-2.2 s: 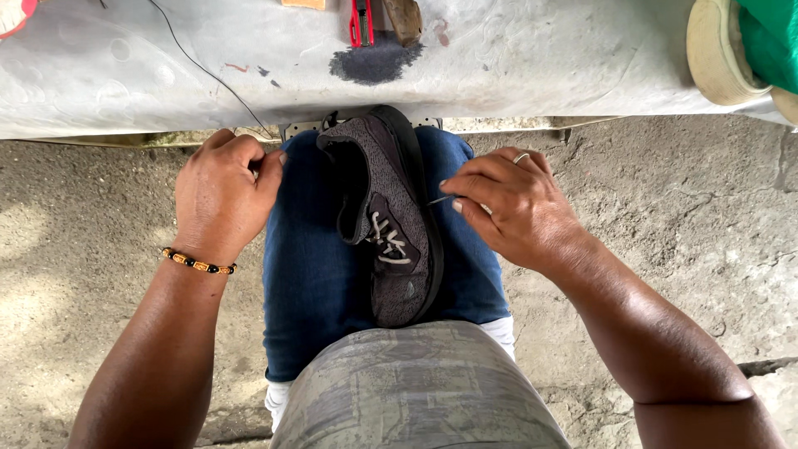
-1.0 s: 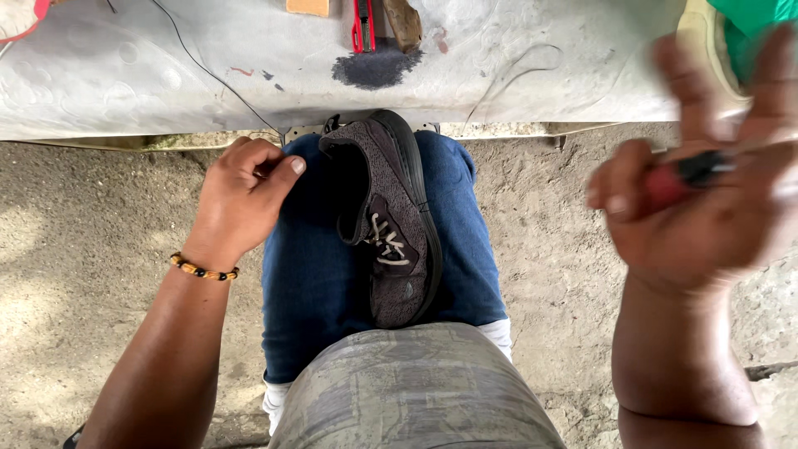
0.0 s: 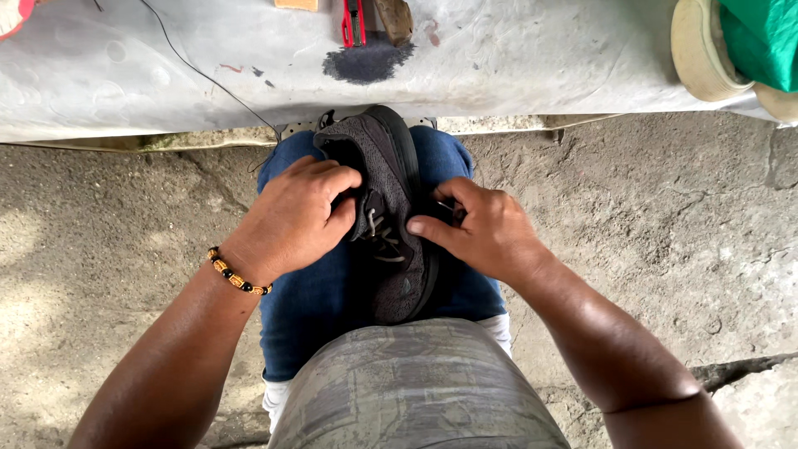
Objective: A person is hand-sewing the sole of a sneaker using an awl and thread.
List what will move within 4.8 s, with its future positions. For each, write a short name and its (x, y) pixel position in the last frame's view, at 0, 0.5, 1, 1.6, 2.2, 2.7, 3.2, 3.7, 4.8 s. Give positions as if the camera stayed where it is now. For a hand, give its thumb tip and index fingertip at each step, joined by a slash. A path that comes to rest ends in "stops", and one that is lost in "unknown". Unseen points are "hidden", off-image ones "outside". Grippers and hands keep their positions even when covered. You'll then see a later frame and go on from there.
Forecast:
red-handled awl: (456, 213) (446, 211) (452, 210) (492, 222) (475, 236) (459, 236) (461, 237) (451, 231) (453, 223)
black thread: (439, 203) (433, 201) (431, 211) (236, 98) stops
left hand: (356, 199)/(353, 194) (345, 194)/(320, 196) (324, 182)/(305, 195) (377, 147)/(358, 189) (394, 183)/(412, 196) (373, 195)/(391, 211) (371, 196)/(392, 212) (375, 201)/(399, 218) (405, 232)/(410, 211)
right hand: (416, 226)/(438, 202) (403, 222)/(435, 217) (411, 221)/(438, 217) (457, 214)/(469, 199) (456, 239)/(449, 224) (454, 240)/(434, 220) (457, 240)/(435, 222) (447, 232)/(428, 229) (445, 235)/(435, 228)

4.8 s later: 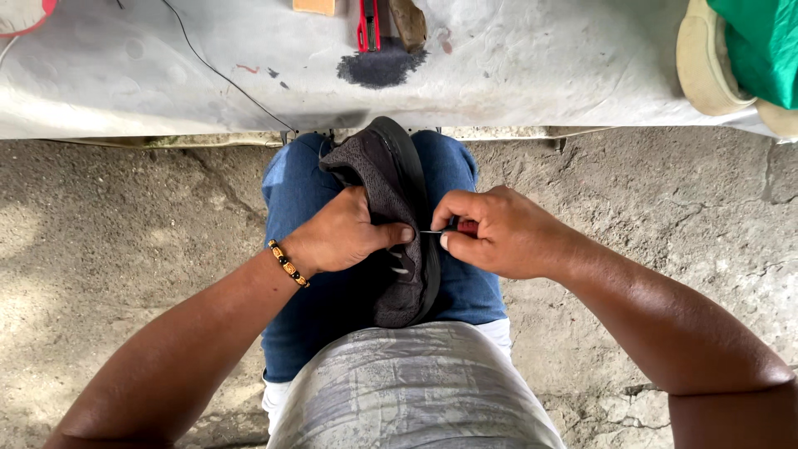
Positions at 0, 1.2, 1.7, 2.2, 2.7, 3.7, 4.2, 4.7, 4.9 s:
red-handled awl: (459, 227) (463, 210) (465, 203) (450, 216) (450, 223) (449, 221) (504, 197) (467, 210) (462, 209)
black thread: (239, 90) (254, 100) (258, 107) (261, 108) (258, 106) (432, 219) (457, 195) (434, 207) (435, 213)
left hand: (410, 235)/(415, 214) (340, 152)/(331, 152) (311, 177)/(318, 179) (368, 200)/(376, 206) (383, 220)/(380, 228) (384, 203)/(385, 200) (370, 204)/(371, 203) (273, 169)/(276, 155) (289, 173)/(284, 158)
right hand: (450, 238)/(441, 231) (450, 219)/(444, 210) (447, 217)/(445, 206) (441, 230)/(446, 212) (437, 235)/(442, 214) (448, 217)/(434, 221) (507, 177)/(482, 180) (454, 217)/(447, 196) (453, 214)/(446, 200)

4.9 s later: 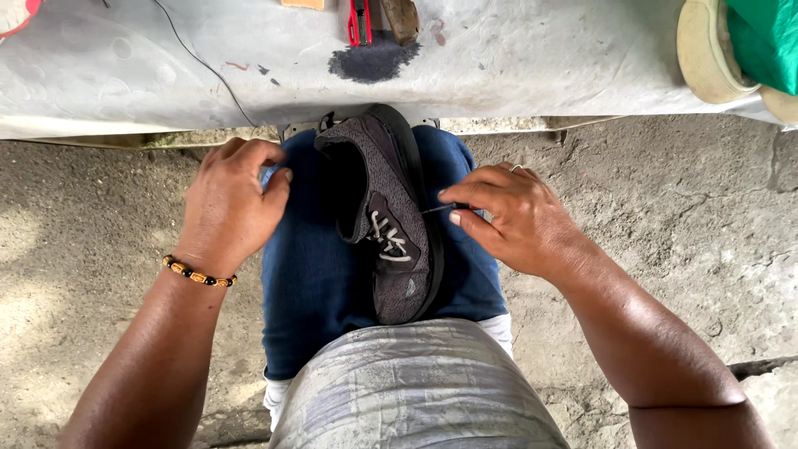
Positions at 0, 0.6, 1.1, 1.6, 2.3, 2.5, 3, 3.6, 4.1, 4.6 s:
red-handled awl: (459, 206) (490, 224) (630, 181) (565, 196) (540, 227) (499, 216) (462, 222) (455, 220) (452, 220) (472, 216)
black thread: (433, 211) (450, 208) (503, 174) (537, 96) (488, 187) (482, 192) (447, 207) (439, 208) (434, 208) (439, 201)
left hand: (285, 174)/(278, 158) (315, 186)/(315, 168) (319, 191)/(323, 186) (313, 184)/(314, 185) (346, 200)/(361, 189) (353, 207)/(361, 194) (357, 206)/(351, 191) (341, 190)/(309, 204) (323, 184)/(289, 203) (308, 161)/(302, 167)
right hand: (450, 212)/(442, 197) (486, 216)/(468, 226) (664, 157)/(611, 159) (545, 184)/(522, 140) (550, 214)/(534, 238) (476, 220)/(461, 190) (416, 237)/(443, 221) (413, 238)/(444, 229) (414, 235)/(443, 231) (441, 219)/(440, 204)

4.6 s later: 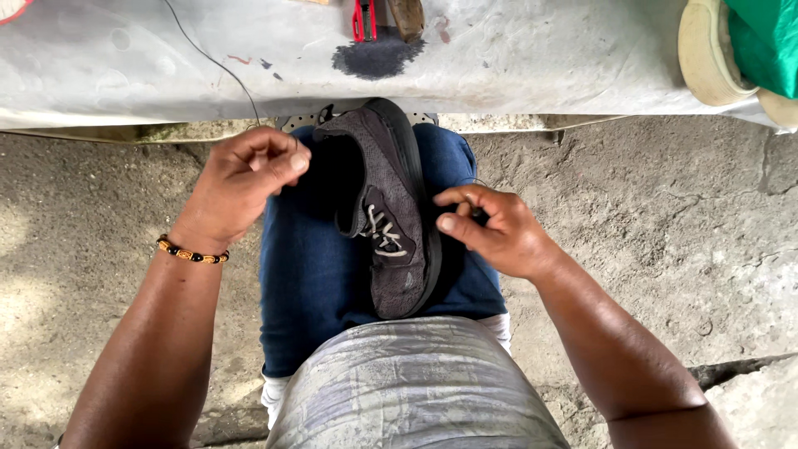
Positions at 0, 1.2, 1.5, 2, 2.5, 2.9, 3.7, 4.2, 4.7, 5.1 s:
red-handled awl: (474, 215) (501, 230) (470, 241) (465, 239) (450, 231) (429, 227) (456, 227) (442, 227) (426, 232) (449, 223)
black thread: (443, 200) (251, 92) stops
left hand: (310, 158)/(303, 164) (386, 192)/(405, 194) (387, 190)/(407, 194) (375, 195)/(397, 200) (387, 197)/(409, 198) (392, 202)/(413, 196) (410, 232)/(415, 204) (407, 228)/(413, 201) (412, 228)/(415, 204) (403, 226)/(408, 204)
right hand: (443, 217)/(441, 202) (478, 233)/(475, 201) (463, 254)/(447, 224) (458, 241)/(436, 222) (453, 235)/(439, 226) (436, 235)/(438, 230) (446, 232)/(435, 222) (434, 232)/(426, 222) (422, 232)/(421, 229) (438, 232)/(435, 217)

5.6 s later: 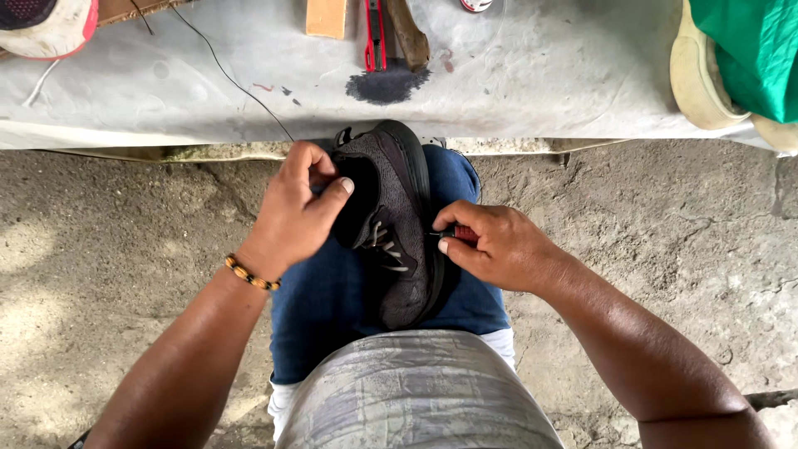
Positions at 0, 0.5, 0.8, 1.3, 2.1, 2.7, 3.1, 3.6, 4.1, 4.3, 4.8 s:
red-handled awl: (456, 232) (459, 233) (446, 237) (444, 240) (462, 234) (457, 239) (471, 230) (455, 237) (455, 221) (454, 222) (498, 251)
black thread: (268, 111) (340, 197) (276, 129) (280, 126) (431, 235) (434, 233) (440, 233) (438, 227) (435, 225) (433, 225) (453, 227)
left hand: (347, 181)/(327, 169) (315, 185)/(320, 189) (364, 190)/(362, 198) (369, 230)/(381, 231) (380, 228)/(392, 221) (386, 220)/(382, 218) (374, 215)/(371, 211) (296, 185)/(300, 170) (316, 190)/(317, 173) (319, 193)/(320, 176) (322, 197)/(323, 179)
right hand: (445, 246)/(440, 229) (445, 245)/(441, 227) (441, 245)/(442, 228) (435, 248)/(442, 232) (433, 240)/(471, 237) (454, 233)/(438, 233) (438, 257)/(454, 227) (429, 252)/(441, 229) (456, 223)/(449, 213) (454, 226)/(445, 213) (494, 239)/(475, 245)

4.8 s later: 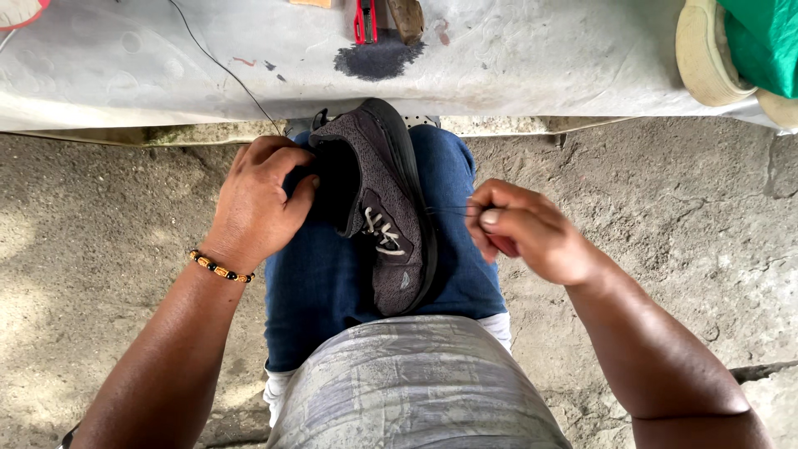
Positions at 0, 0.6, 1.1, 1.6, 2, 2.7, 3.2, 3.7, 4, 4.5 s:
red-handled awl: (495, 233) (629, 200) (459, 206) (522, 228) (457, 224) (444, 223) (466, 220) (473, 248) (447, 241) (519, 259)
black thread: (449, 210) (499, 160) (341, 191) (452, 237) (454, 216) (438, 217) (444, 216) (447, 229) stops
left hand: (311, 180)/(312, 160) (319, 191)/(325, 181) (296, 179)/(290, 198) (342, 196)/(357, 183) (352, 201)/(350, 199) (339, 192)/(315, 204) (319, 187)/(311, 192) (363, 141)/(372, 175) (389, 172)/(399, 196) (380, 193)/(405, 199)
right hand: (491, 222)/(471, 228) (705, 177)/(708, 68) (444, 213)/(427, 176) (520, 201)/(510, 228) (418, 231)/(439, 213) (413, 227)/(442, 231) (428, 232)/(439, 219) (443, 262)/(441, 222) (424, 244)/(416, 211) (514, 261)/(505, 230)

